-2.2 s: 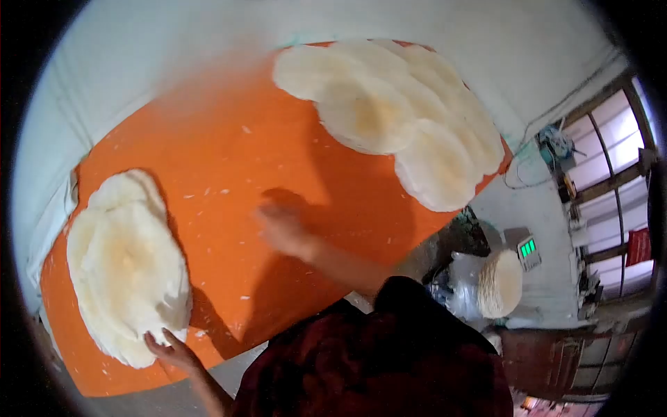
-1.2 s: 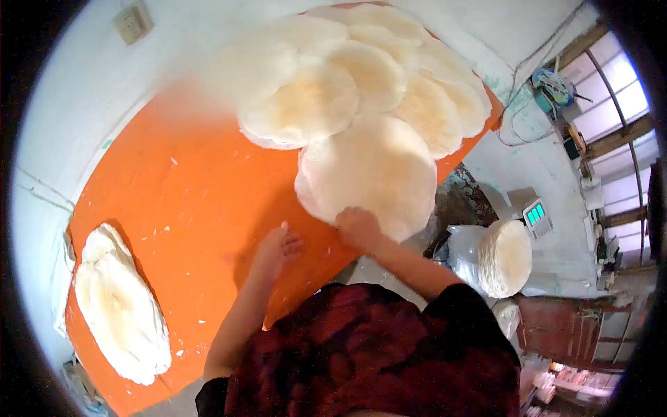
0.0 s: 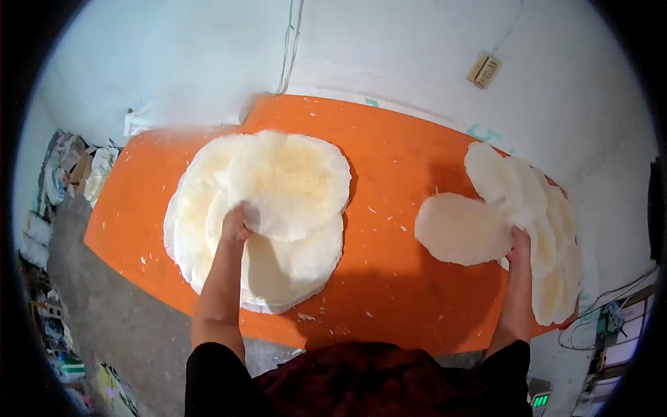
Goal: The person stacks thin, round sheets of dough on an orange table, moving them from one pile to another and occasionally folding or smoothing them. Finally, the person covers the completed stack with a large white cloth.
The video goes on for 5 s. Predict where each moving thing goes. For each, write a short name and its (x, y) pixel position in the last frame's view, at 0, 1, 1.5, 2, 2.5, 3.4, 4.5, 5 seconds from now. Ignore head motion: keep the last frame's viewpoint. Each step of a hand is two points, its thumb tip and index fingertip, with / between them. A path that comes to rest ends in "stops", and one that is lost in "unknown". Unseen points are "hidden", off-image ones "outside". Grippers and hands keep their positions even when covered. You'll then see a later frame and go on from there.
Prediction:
thin round dough sheet: (464, 229) (240, 178) (262, 178) (262, 178) (262, 178) (262, 178) (262, 178) hidden
thin round dough sheet: (289, 186) (311, 198) (311, 198) (311, 198) (311, 198) (311, 198) (311, 198) hidden
thin round dough sheet: (511, 238) (511, 238) (511, 238) (511, 235) (484, 261) (439, 292) (427, 205) (250, 219)
thin round dough sheet: hidden hidden hidden hidden hidden (403, 283) (211, 227) (184, 228)
thin round dough sheet: (488, 172) (488, 172) (488, 172) (488, 172) (479, 198) (466, 200) stops
left hand: (242, 203)/(250, 199) (287, 297)/(291, 295) (365, 303)/(363, 293) (390, 297)/(387, 282) (394, 298)/(389, 283) (400, 295)/(403, 289) (185, 246)/(164, 235) (256, 299)/(259, 300)
right hand: (513, 225)/(513, 218) (241, 224)/(235, 209) (448, 221)/(448, 221) (497, 250)/(499, 243) (460, 270)/(459, 267) (406, 307)/(407, 299) (459, 162)/(455, 161) (274, 274)/(266, 262)

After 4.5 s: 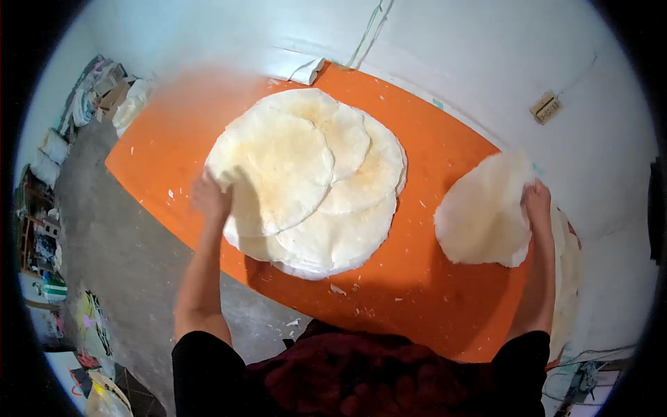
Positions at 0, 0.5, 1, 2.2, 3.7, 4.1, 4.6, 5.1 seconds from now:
thin round dough sheet: (485, 212) (314, 177) (333, 201) (321, 221) stops
thin round dough sheet: (271, 174) (241, 166) (241, 166) hidden hidden hidden hidden hidden
thin round dough sheet: (503, 220) (503, 220) (503, 220) (459, 264) (515, 215) (358, 117) (334, 155) (326, 152)
thin round dough sheet: hidden hidden hidden (522, 293) (306, 132) (279, 137) hidden hidden
left hand: (231, 187)/(211, 170) (302, 262)/(303, 263) (376, 307)/(375, 306) (452, 276)/(449, 269) (268, 161)/(271, 161) (286, 230)/(292, 233) (360, 286)/(363, 285) (449, 314)/(455, 295)
right hand: (527, 182)/(522, 181) (329, 239)/(324, 225) (356, 266)/(354, 243) (453, 295)/(451, 290) (544, 185)/(543, 184) (368, 167)/(361, 157) (378, 207)/(374, 204) (512, 286)/(514, 283)

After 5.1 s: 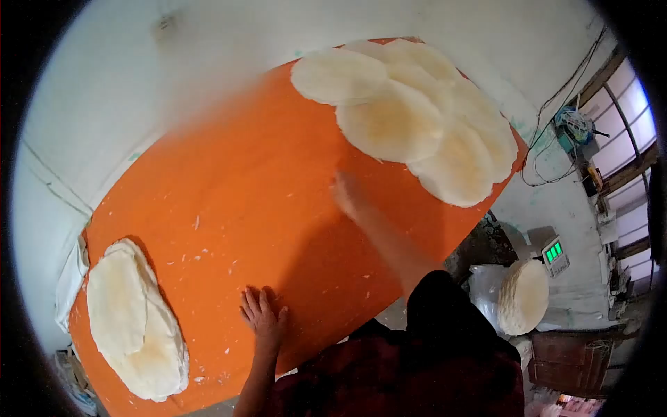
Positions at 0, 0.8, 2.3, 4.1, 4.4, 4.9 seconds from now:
thin round dough sheet: (389, 123) (389, 119) (331, 150) (246, 231) stops
thin round dough sheet: hidden hidden (280, 265) (260, 314) stops
thin round dough sheet: hidden hidden hidden (406, 166) (388, 171) (330, 237)
thin round dough sheet: (453, 167) (453, 167) hidden (446, 165) (454, 135) (295, 88)
left hand: (280, 309)/(259, 292) (286, 296)/(262, 284) (240, 322)/(245, 317) (457, 183)/(445, 182) (384, 194)/(383, 191) (288, 288)/(292, 283)
right hand: (337, 185)/(338, 179) (395, 148)/(395, 145) (378, 122)/(378, 120) (467, 167)/(457, 170) (491, 124)/(485, 125) (383, 131)/(366, 126)

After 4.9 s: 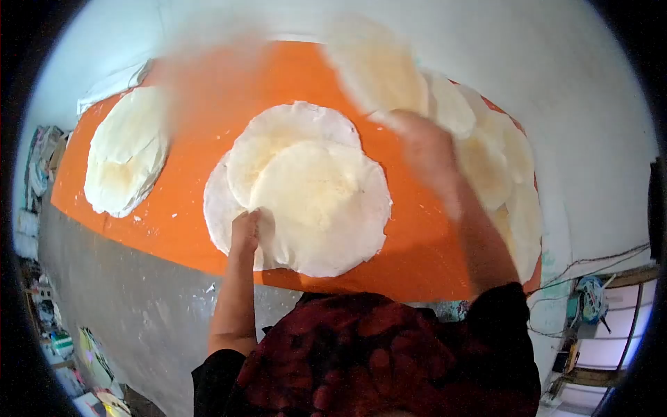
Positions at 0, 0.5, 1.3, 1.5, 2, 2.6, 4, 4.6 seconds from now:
thin round dough sheet: (320, 208) (340, 242) stops
thin round dough sheet: (375, 71) (281, 169) stops
thin round dough sheet: (435, 103) (435, 103) (439, 102) (452, 99) (398, 180) (416, 179) (448, 155) (473, 163)
thin round dough sheet: hidden hidden hidden hidden hidden (406, 149) (367, 138) (323, 153)
left hand: (254, 210)/(261, 210) (223, 241)/(225, 238) (295, 286)/(298, 287) (338, 238)/(336, 240) (364, 199)/(372, 197) (392, 168)/(407, 176) (306, 137)/(309, 137) (334, 194)/(324, 165)
right hand: (403, 133)/(394, 122) (368, 185)/(365, 169) (425, 119)/(425, 116) (441, 105)/(439, 104) (386, 235)/(385, 206) (392, 201)/(404, 171) (487, 155)/(481, 157) (506, 124)/(502, 118)

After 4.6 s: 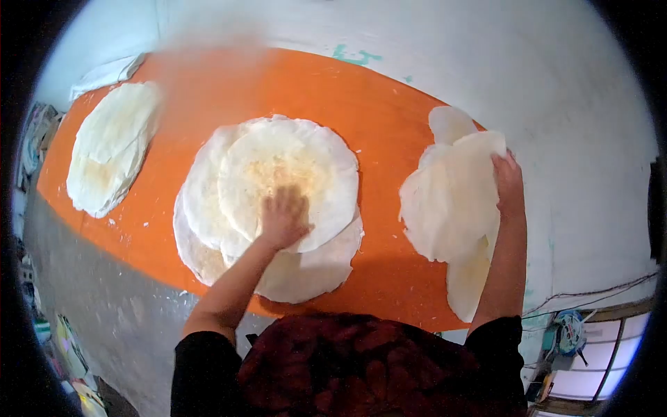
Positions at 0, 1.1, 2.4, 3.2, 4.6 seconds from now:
thin round dough sheet: (453, 198) (284, 228) (284, 228) (284, 228) hidden
thin round dough sheet: (289, 182) (345, 163) (345, 163) hidden hidden
thin round dough sheet: (459, 195) (459, 195) (400, 248) (416, 203) (284, 202)
thin round dough sheet: hidden hidden (380, 256) (268, 182) (226, 206)
left hand: (303, 220)/(294, 189) (225, 274)/(209, 264) (376, 255)/(377, 252) (200, 179)/(204, 180) (296, 273)/(293, 261)
right hand: (495, 160)/(491, 153) (420, 233)/(422, 229) (379, 263)/(381, 257) (482, 209)/(477, 206) (330, 288)/(327, 279)

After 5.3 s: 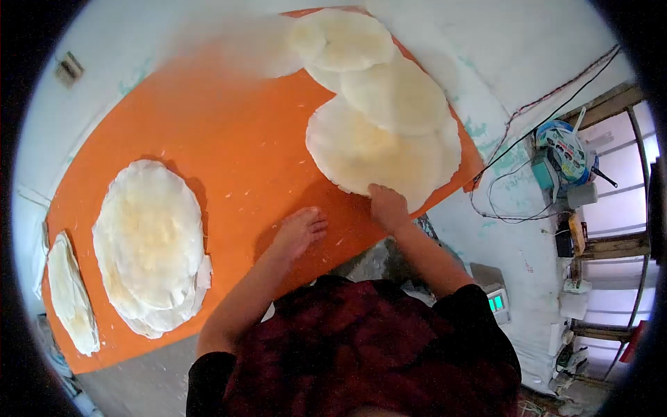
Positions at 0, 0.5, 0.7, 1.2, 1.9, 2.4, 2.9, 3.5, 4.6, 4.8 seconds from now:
thin round dough sheet: (373, 151) (361, 174) (346, 173) (257, 154) (106, 252) (113, 244) (128, 219) stops
thin round dough sheet: hidden (293, 156) (293, 170) (157, 223) (167, 299) stops
thin round dough sheet: (396, 96) (396, 96) (396, 96) (396, 96) (396, 96) (396, 96) (395, 101) (391, 93) (101, 225) (125, 270)
left hand: (312, 209)/(317, 209) (303, 192)/(319, 184) (306, 199)/(318, 199) (124, 265)/(130, 246) (141, 331)/(142, 323) (185, 343)/(193, 349) (257, 314)/(259, 316) (279, 300)/(282, 305) (97, 296)/(99, 280) (130, 318)/(132, 308)
right hand: (373, 196)/(373, 189) (316, 201)/(319, 196) (316, 198)/(313, 190) (345, 70)/(336, 64) (144, 269)/(141, 268) (153, 278)/(144, 267) (380, 150)/(390, 131) (393, 120)/(392, 116) (236, 279)/(238, 251) (220, 271)/(220, 246)

